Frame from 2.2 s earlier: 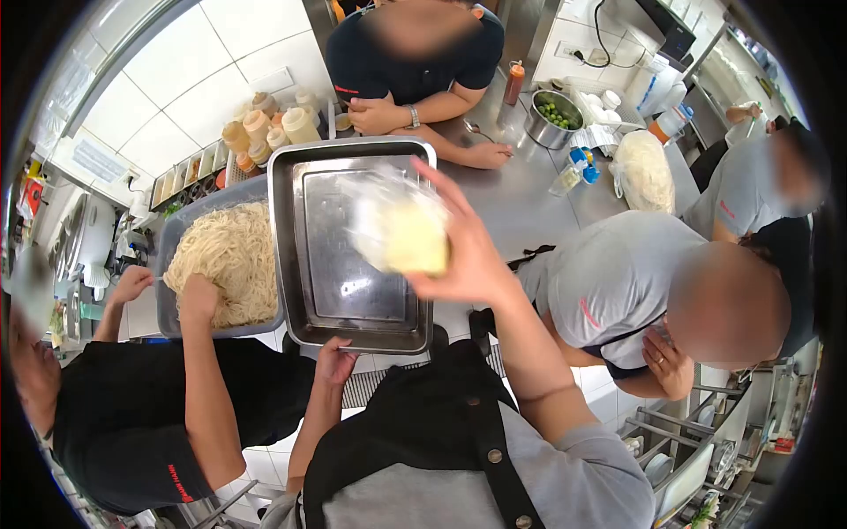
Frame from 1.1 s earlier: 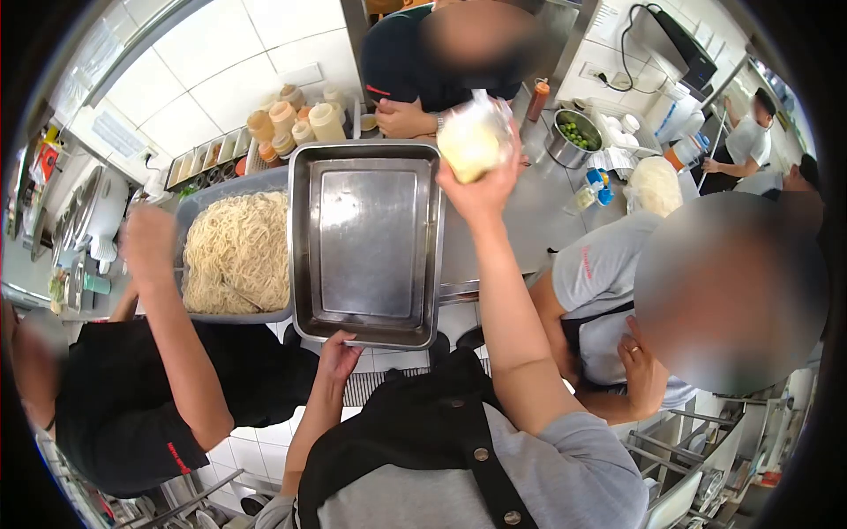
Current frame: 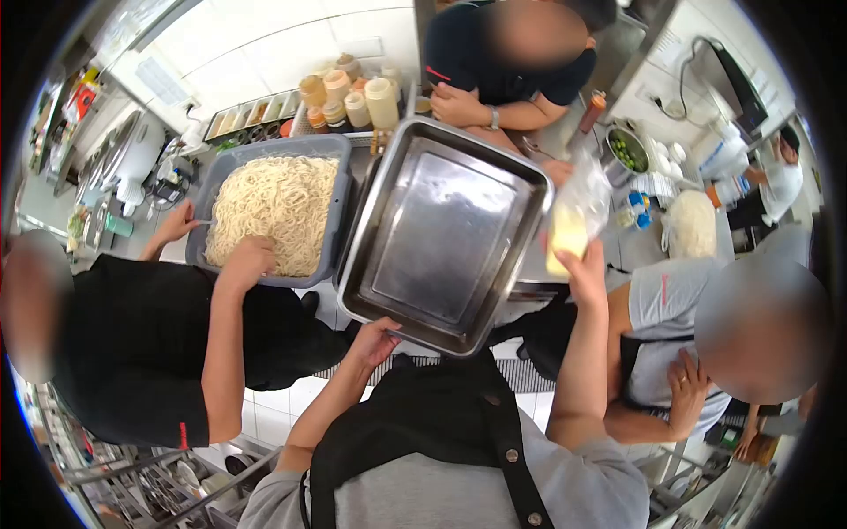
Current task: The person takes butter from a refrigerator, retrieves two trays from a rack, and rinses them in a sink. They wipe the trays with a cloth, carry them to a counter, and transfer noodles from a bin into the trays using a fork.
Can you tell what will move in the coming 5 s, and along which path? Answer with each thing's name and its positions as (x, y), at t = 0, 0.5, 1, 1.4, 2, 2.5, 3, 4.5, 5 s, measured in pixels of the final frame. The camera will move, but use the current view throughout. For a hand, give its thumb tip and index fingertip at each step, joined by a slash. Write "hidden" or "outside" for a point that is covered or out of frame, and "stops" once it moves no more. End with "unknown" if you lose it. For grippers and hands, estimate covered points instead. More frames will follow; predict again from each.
butter block in plastic wrap: (570, 230) (525, 274) (571, 271) (585, 247) (555, 227) (547, 208) (563, 214) (577, 257) (577, 257)
rectangular steel tray: (445, 235) (453, 237) (509, 255) (534, 252) (501, 222) stops
rectangular steel tray: (355, 218) (355, 218) (355, 218) (355, 218) (399, 230) (388, 218) (389, 208) stops
left hand: (397, 323)/(403, 310) (405, 315)/(408, 304) (475, 314)/(483, 308) (514, 309)/(521, 307) (391, 294)/(403, 297) (387, 275)/(398, 278) (440, 307)/(445, 307) (405, 371)/(409, 363) (354, 371)/(355, 363)
right hand: (556, 251)/(562, 221) (515, 287)/(514, 273) (563, 274)/(565, 270) (578, 250)/(584, 255) (551, 225)/(552, 232) (544, 207)/(542, 214) (557, 215)/(566, 218) (470, 367)/(504, 323) (372, 390)/(369, 337)

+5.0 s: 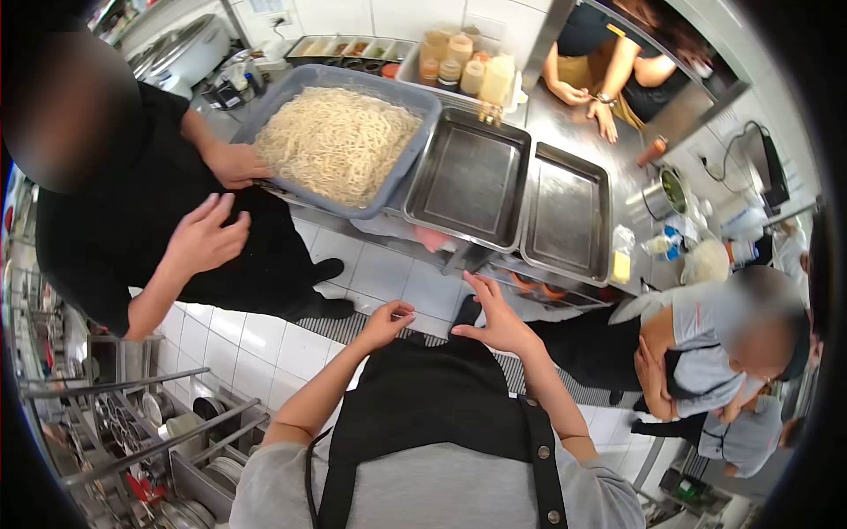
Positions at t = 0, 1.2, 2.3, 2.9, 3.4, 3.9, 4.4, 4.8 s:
left hand: (414, 317)/(413, 311) (266, 158)/(263, 159) (254, 133)/(248, 126) (288, 151)/(283, 150) (297, 152)/(293, 153) (310, 143)/(305, 147) (308, 143)/(301, 148) (304, 135)/(303, 140)
right hand: (459, 330)/(469, 275) (369, 213)/(363, 207) (387, 117)/(391, 115) (404, 128)/(408, 123) (390, 145)/(396, 141) (399, 156)/(404, 149) (749, 101)/(753, 109) (802, 222)/(801, 223)

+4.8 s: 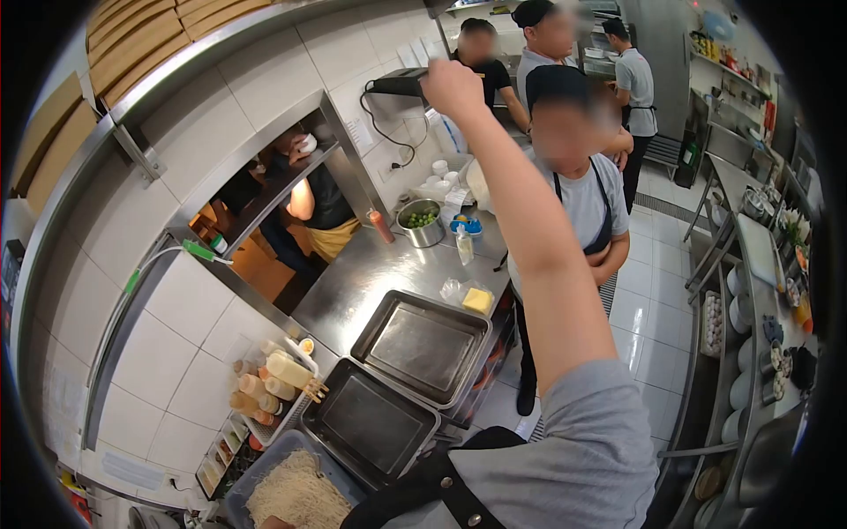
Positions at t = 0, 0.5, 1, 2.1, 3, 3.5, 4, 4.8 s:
metal fork: hidden hidden hidden (315, 522) (309, 514) (288, 514) (241, 508) (226, 503)
metal fork: hidden hidden hidden hidden (309, 458) (295, 451) (251, 442) (224, 431)
cooked noodles: (298, 495) (298, 495) (298, 495) (298, 495) (298, 495) (292, 504) (283, 492) (280, 490)
left hand: outside outside outside (316, 527)/outside (311, 518)/(319, 522) (287, 521)/(296, 525) (242, 517)/(252, 521) (220, 513)/(232, 515)
right hand: (435, 93)/(437, 93) (387, 71)/(393, 69) (379, 71)/(377, 61) (323, 460)/(316, 455) (310, 456)/(309, 455) (296, 449)/(296, 448) (250, 433)/(249, 434) (232, 424)/(229, 428)

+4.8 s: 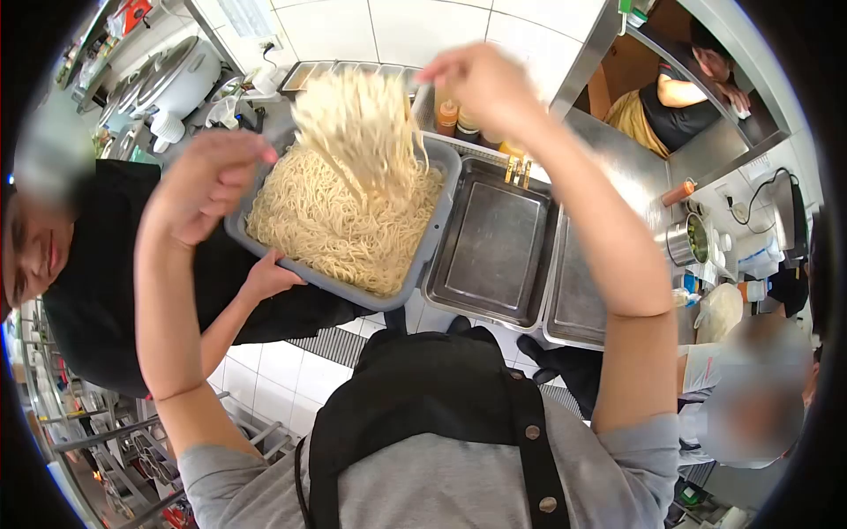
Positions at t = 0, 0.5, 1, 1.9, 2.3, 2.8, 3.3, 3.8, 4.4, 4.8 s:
metal fork: (283, 142) (317, 242) (337, 238) (344, 239) (344, 236) (329, 241) (361, 225) (432, 218) (480, 241) (427, 238)
metal fork: (418, 79) (407, 206) (440, 216) (440, 216) (440, 216) (448, 165) (469, 166) (487, 168) (532, 199) (520, 223)
wooden-handled utensils: (517, 171) (517, 171) (504, 163) (551, 164) hidden hidden hidden hidden hidden hidden
cooked noodles: (351, 185) (333, 198) (333, 198) (333, 198) (333, 198) (333, 198) (333, 195) (354, 194) (375, 202) (376, 204)
left hand: (256, 145)/(268, 162) (319, 241)/(325, 254) (329, 243)/(332, 256) (335, 246)/(339, 257) (337, 243)/(339, 255) (325, 244)/(324, 255) (355, 226)/(357, 235) (427, 220)/(425, 236) (467, 264)/(462, 267) (446, 260)/(443, 261)
right hand: (438, 87)/(425, 84) (435, 200)/(434, 184) (499, 165)/(490, 169) (558, 173)/(561, 175) (487, 174)/(496, 167) (470, 159)/(469, 162) (441, 159)/(439, 165) (505, 163)/(502, 164) (567, 209)/(554, 202) (553, 221)/(543, 221)

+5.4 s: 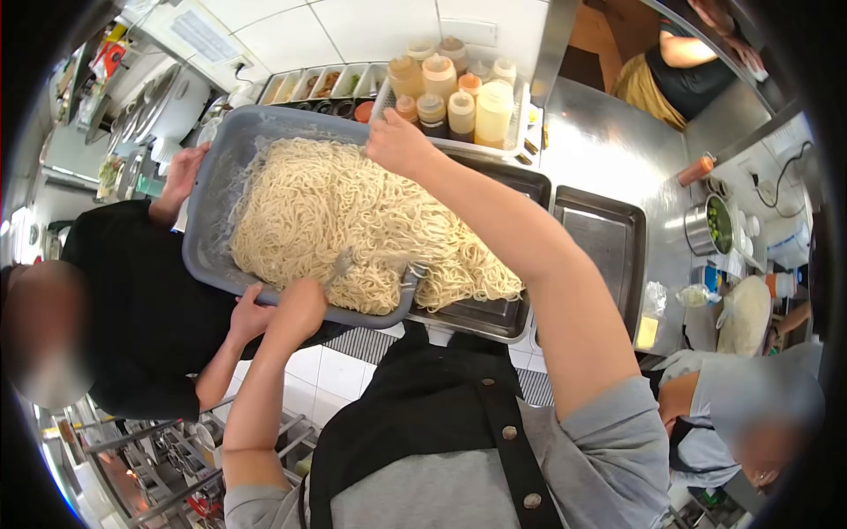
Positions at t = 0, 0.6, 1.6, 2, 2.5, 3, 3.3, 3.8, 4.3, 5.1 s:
metal fork: (340, 266) (366, 264) (405, 263) (422, 263) (394, 255) (369, 249) (391, 251) (452, 241) (454, 259) hidden
metal fork: hidden hidden (518, 215) (377, 153) hidden hidden hidden (557, 180) (539, 191) (514, 206)
cooked noodles: (364, 225) (381, 228) (379, 230) (369, 229) (369, 229) (375, 229) (379, 231) (386, 232) stops
left hand: (321, 290)/(321, 296) (363, 267)/(366, 280) (452, 302)/(445, 308) (393, 300)/(392, 302) (344, 263)/(342, 272) (364, 256)/(364, 271) (386, 260)/(384, 277) (443, 251)/(441, 270) (443, 289)/(440, 292) (473, 312)/(471, 313)
right hand: (385, 148)/(388, 149) (440, 159)/(439, 161) (550, 210)/(550, 215) (412, 144)/(413, 141) (399, 152)/(399, 157) (458, 175)/(460, 172) (488, 186)/(490, 182) (559, 180)/(559, 176) (524, 193)/(527, 199) (540, 203)/(539, 203)

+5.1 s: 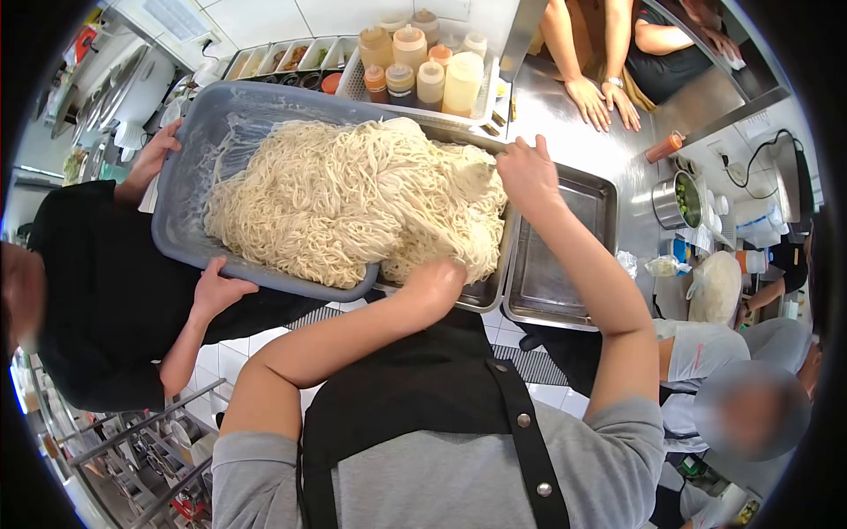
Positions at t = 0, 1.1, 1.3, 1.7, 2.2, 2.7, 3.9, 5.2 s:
metal fork: hidden (295, 212) (306, 215) (335, 207) (395, 227) hidden hidden (312, 198)
metal fork: (487, 169) hidden hidden hidden (510, 161) (503, 180) (433, 146) (422, 101)
cooked noodles: (360, 204) (339, 204) (339, 206) (351, 202) (359, 200) (373, 198) (361, 206) (360, 205)
left hand: (448, 276)/(445, 277) (281, 250)/(281, 253) (296, 229)/(297, 234) (325, 217)/(331, 230) (379, 240)/(381, 251) (405, 270)/(402, 272) (367, 274)/(365, 277) (283, 225)/(299, 242)
right hand: (512, 168)/(511, 168) (363, 109)/(364, 112) (382, 120)/(382, 124) (439, 142)/(435, 141) (507, 169)/(503, 167) (532, 180)/(529, 182) (452, 151)/(450, 153) (433, 96)/(427, 94)

